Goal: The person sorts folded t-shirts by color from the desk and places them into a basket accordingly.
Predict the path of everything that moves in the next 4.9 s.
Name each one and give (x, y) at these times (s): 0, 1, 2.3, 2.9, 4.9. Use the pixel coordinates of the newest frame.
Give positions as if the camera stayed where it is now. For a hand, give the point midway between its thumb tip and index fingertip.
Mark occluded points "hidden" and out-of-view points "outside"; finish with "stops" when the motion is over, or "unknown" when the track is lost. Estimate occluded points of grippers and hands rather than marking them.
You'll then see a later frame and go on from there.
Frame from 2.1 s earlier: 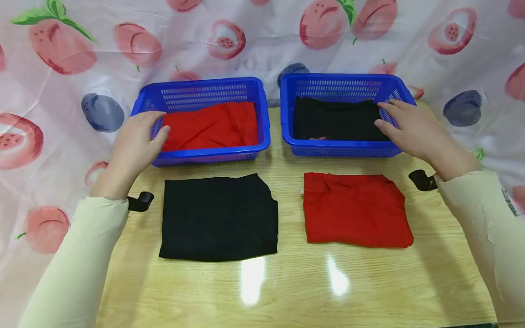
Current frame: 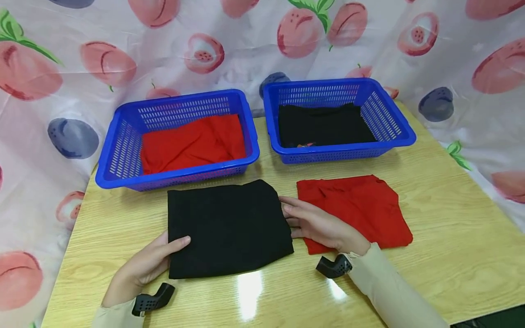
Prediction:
folded black t-shirt: (229, 229) (227, 229) (227, 228) (227, 229) (225, 205)
left hand: (192, 230) (192, 231) (191, 231) (192, 233) (188, 207)
right hand: (283, 204) (275, 212) (274, 211) (275, 211) (279, 203)

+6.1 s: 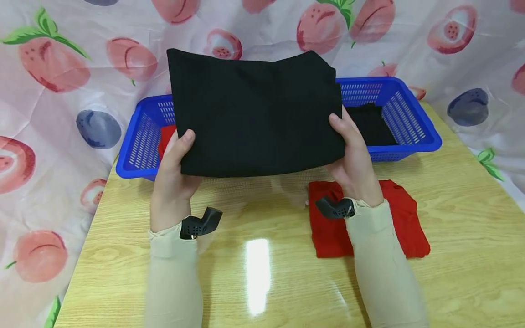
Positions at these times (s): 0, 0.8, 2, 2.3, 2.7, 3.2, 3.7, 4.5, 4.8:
folded black t-shirt: (257, 115) (300, 96) (323, 92) (325, 91) (331, 92) (334, 99) (336, 102) (344, 106) (346, 105)
left hand: (200, 124) (246, 95) (272, 92) (278, 92) (289, 98) (296, 106) (296, 108) (299, 106) (307, 110)
right hand: (332, 107) (365, 90) (383, 85) (382, 86) (384, 88) (382, 96) (383, 99) (391, 102) (393, 101)

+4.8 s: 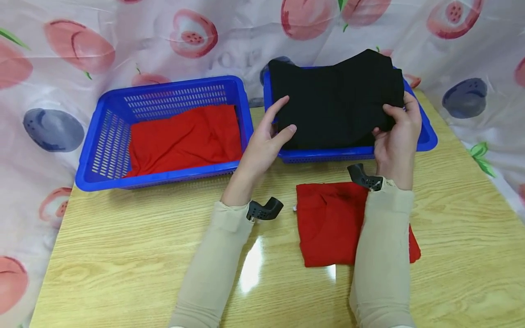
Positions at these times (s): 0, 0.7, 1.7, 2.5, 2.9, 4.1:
folded black t-shirt: (336, 103) (336, 105) (332, 110) (328, 112) (328, 114) (332, 120)
left hand: (292, 111) (292, 113) (297, 117) (304, 126) (305, 135) (304, 140)
right hand: (389, 97) (387, 97) (378, 99) (370, 104) (371, 106) (385, 111)

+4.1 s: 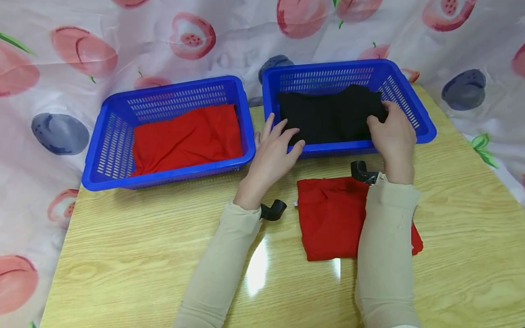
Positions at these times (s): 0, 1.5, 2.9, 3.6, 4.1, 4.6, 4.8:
folded black t-shirt: (331, 116) (300, 128) stops
folded red t-shirt: (357, 219) (357, 219) (357, 219) (352, 220) (345, 219) (346, 213) (349, 214)
left hand: (303, 136) (303, 154) (309, 183) (313, 187) (308, 179) (309, 180) (311, 191)
right hand: (381, 105) (344, 111) (388, 172) (379, 180) (371, 184) (377, 181) (380, 180)

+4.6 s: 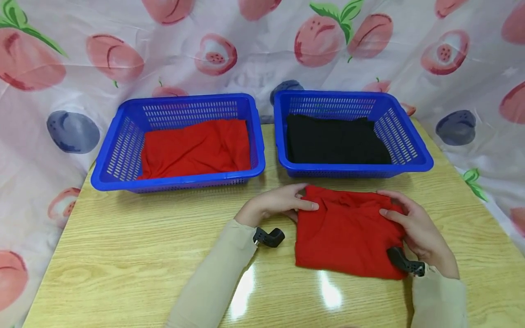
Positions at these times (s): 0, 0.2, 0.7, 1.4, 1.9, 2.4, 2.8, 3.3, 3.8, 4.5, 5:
folded red t-shirt: (350, 231) (353, 231) (356, 225) (356, 222) (355, 214) (353, 202) (348, 189) (339, 178) (317, 153) (284, 130) (248, 118)
left hand: (316, 195) (318, 205) (327, 217) (330, 207) (330, 195) (323, 179) (317, 167) (305, 154) (273, 133) (235, 122) (200, 115)
right hand: (380, 200) (384, 200) (389, 196) (393, 196) (402, 191) (405, 191) (387, 197) (376, 187) (359, 159) (330, 130) (299, 114)

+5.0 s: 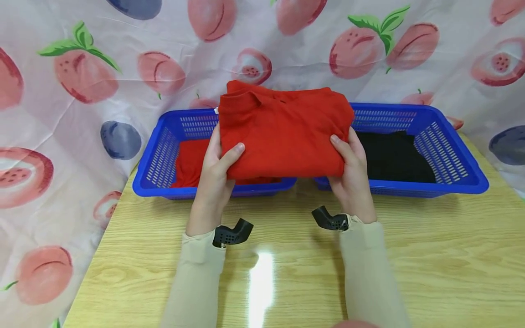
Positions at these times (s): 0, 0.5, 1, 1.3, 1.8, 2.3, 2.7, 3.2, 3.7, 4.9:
folded red t-shirt: (284, 132) (249, 131) (234, 129) (225, 134) (225, 140) (223, 142) (222, 146) (223, 149) (226, 151) (227, 154)
left hand: (236, 128) (207, 129) (187, 126) (181, 128) (186, 132) (186, 132) (186, 134) (194, 136) (198, 138) (201, 143)
right hand: (334, 127) (302, 121) (286, 124) (274, 129) (268, 132) (258, 134) (252, 146) (251, 148) (249, 152) (247, 156)

